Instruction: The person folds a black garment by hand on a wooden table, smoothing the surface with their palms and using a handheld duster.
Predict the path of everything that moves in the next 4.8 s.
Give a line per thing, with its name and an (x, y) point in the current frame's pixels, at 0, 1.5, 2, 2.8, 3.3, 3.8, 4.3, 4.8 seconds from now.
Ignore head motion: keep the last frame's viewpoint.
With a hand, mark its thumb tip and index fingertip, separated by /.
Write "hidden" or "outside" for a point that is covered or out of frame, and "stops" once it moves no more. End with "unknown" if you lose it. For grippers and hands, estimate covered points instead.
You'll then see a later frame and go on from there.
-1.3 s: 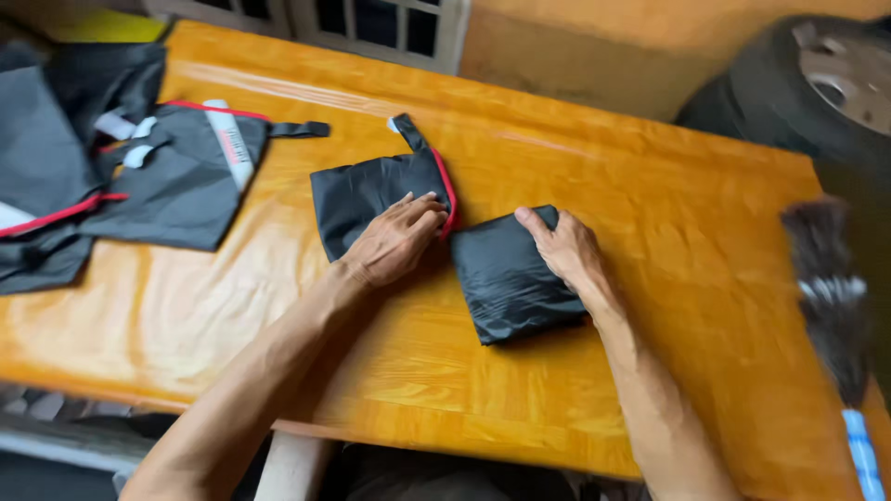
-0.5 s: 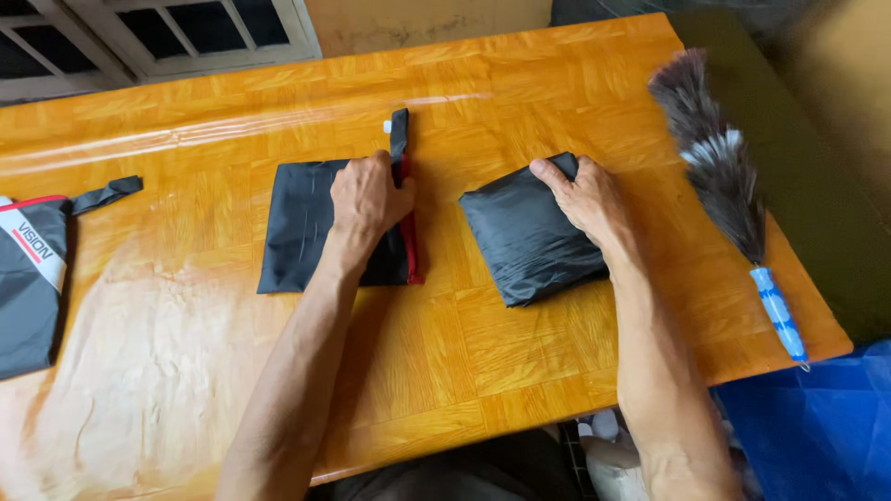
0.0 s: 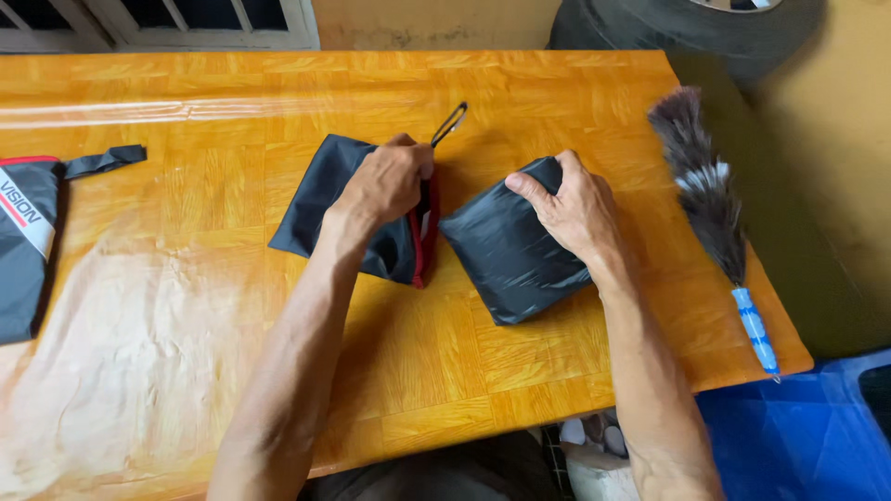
black zip pouch with red trim: (356, 209) (371, 139) (382, 137) (383, 139) (421, 79) (427, 106) (441, 164) (435, 171)
folded black garment: (521, 244) (485, 227) (488, 230) (471, 247) (422, 221) (427, 234) hidden hidden
left hand: (414, 175)/(429, 170) (405, 148)/(421, 114) (452, 157)/(454, 143) (470, 189)/(463, 150) (432, 173)/(388, 124) (422, 199)/(386, 159) (420, 243)/(396, 196) (436, 218)/(403, 168)
right hand: (512, 174)/(550, 180) (424, 184)/(465, 140) (454, 181)/(478, 141) (469, 197)/(476, 154) (469, 161)/(504, 162) (460, 203)/(497, 93) (450, 235)/(461, 199) (448, 206)/(478, 148)

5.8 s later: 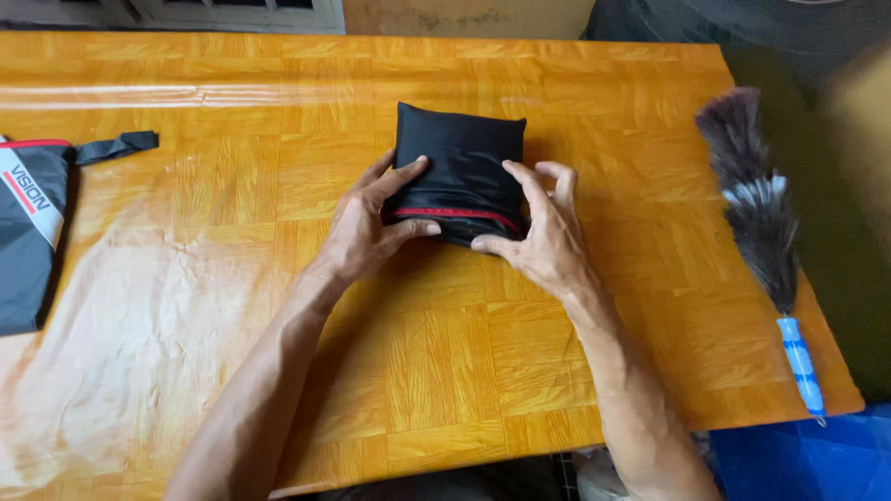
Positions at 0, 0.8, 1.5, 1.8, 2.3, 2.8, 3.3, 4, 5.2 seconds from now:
black zip pouch with red trim: (459, 170) (454, 165) (461, 178) (464, 176) (444, 187) (462, 204) (461, 205) (457, 206) (473, 201)
left hand: (442, 233)/(426, 156) (422, 225)/(405, 207) (432, 246)/(406, 236) (438, 237)/(403, 212) (461, 252)/(463, 238) (446, 217)/(435, 176) (458, 184)/(452, 140) (452, 190)/(442, 138) (460, 182)/(433, 111)
right hand: (474, 249)/(506, 160) (512, 216)/(528, 224) (421, 173)/(455, 122) (429, 177)/(460, 125) (534, 105)/(480, 107) (448, 169)/(461, 132) (461, 183)/(460, 139) (457, 186)/(467, 139) (492, 162)/(516, 131)

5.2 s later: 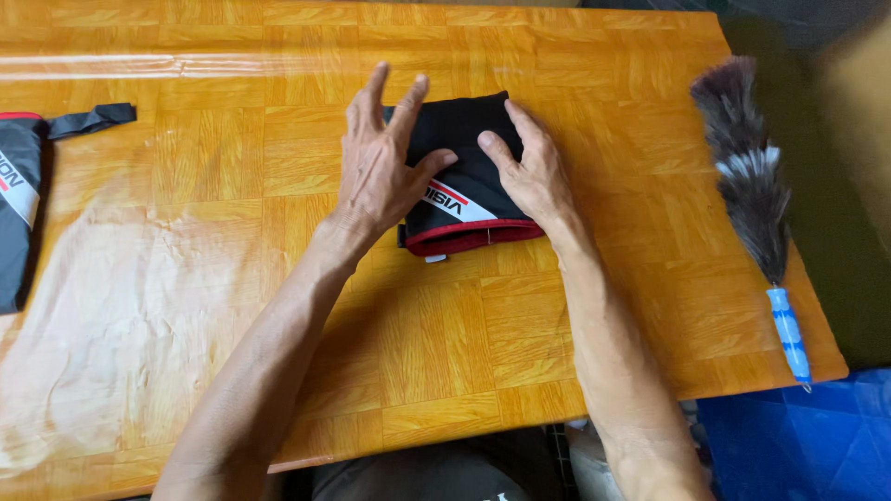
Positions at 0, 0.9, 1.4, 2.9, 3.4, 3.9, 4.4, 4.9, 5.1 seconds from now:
black zip pouch with red trim: (465, 175) (461, 166) (456, 164) (462, 164) (464, 154) (407, 216) (439, 206) (423, 197) (416, 199)
left hand: (452, 154)/(422, 79) (483, 212)/(485, 215) (488, 219)/(481, 210) (485, 187)/(432, 102) (471, 152)/(436, 117) (476, 188)/(493, 176) (447, 134)/(441, 124) (418, 137)/(413, 126) (405, 132)/(399, 124)
right hand: (485, 134)/(509, 103) (488, 154)/(481, 137) (499, 217)/(499, 201) (572, 89)/(538, 114) (491, 154)/(567, 70) (437, 220)/(481, 90) (438, 129)/(424, 100) (435, 94)/(402, 68) (423, 91)/(397, 102)

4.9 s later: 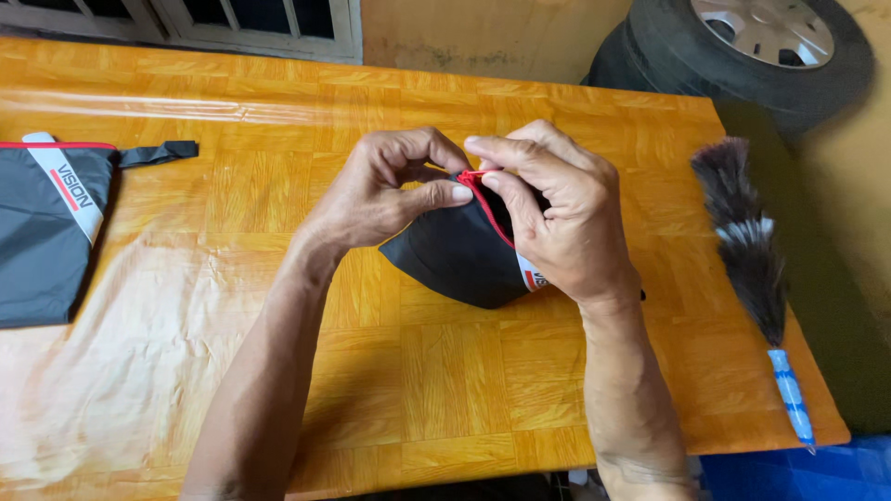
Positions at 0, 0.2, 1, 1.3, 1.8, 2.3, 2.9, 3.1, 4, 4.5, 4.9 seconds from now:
black zip pouch with red trim: (473, 244) (464, 245) (445, 225) (437, 219) (421, 201) (409, 192) (415, 197) (440, 216) (444, 243) (442, 244) (468, 259)
left hand: (471, 194)/(467, 184) (459, 189)/(453, 181) (415, 156)/(406, 147) (403, 147)/(392, 142) (368, 121)/(356, 118) (344, 103)/(334, 108) (333, 103)/(322, 126) (405, 136)/(359, 105) (428, 188)/(402, 139) (436, 194)/(412, 166) (433, 188)/(414, 145)
right hand: (493, 162)/(472, 141) (482, 158)/(460, 165) (480, 161)/(470, 170) (482, 160)/(464, 170) (479, 160)/(474, 174) (481, 161)/(472, 169) (505, 139)/(501, 128) (467, 158)/(498, 128) (468, 177)/(507, 167) (429, 204)/(438, 177) (460, 208)/(448, 206)

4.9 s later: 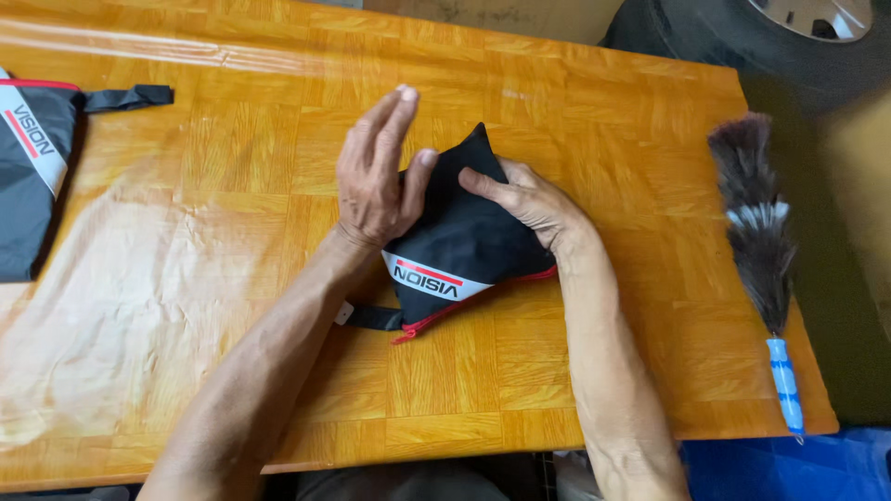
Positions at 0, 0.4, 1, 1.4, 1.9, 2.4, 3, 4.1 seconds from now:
black zip pouch with red trim: (466, 230) (452, 190) (460, 182) (452, 179) (447, 183) (453, 180) stops
left hand: (430, 149)/(411, 97) (448, 138)/(422, 137) (457, 134)/(451, 75) (463, 164)/(456, 128) (452, 158)/(442, 122) (455, 155)/(417, 112) (430, 146)/(424, 121) (410, 148)/(394, 158)
right hand: (460, 173)/(447, 171) (495, 125)/(488, 136) (487, 123)/(490, 89) (434, 155)/(454, 127) (435, 153)/(453, 127) (489, 128)/(531, 124) (451, 157)/(448, 123) (476, 140)/(545, 105)

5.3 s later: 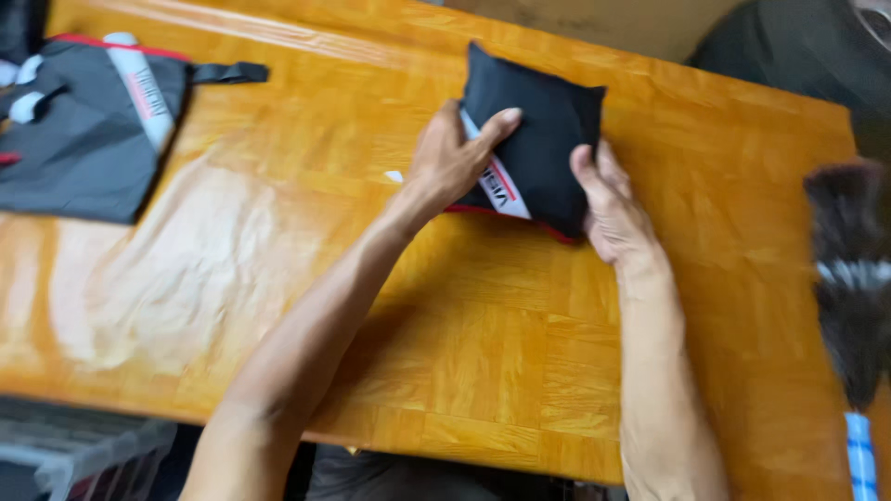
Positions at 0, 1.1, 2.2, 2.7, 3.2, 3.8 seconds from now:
black zip pouch with red trim: (523, 145) outside outside hidden hidden hidden
left hand: (516, 111)/(479, 130) outside outside (158, 391)/(141, 318) (405, 356)/(404, 281) (638, 378)/(639, 314)
right hand: (581, 148)/(575, 121) outside outside (171, 354)/(171, 335) (460, 319)/(468, 306) (722, 296)/(697, 270)

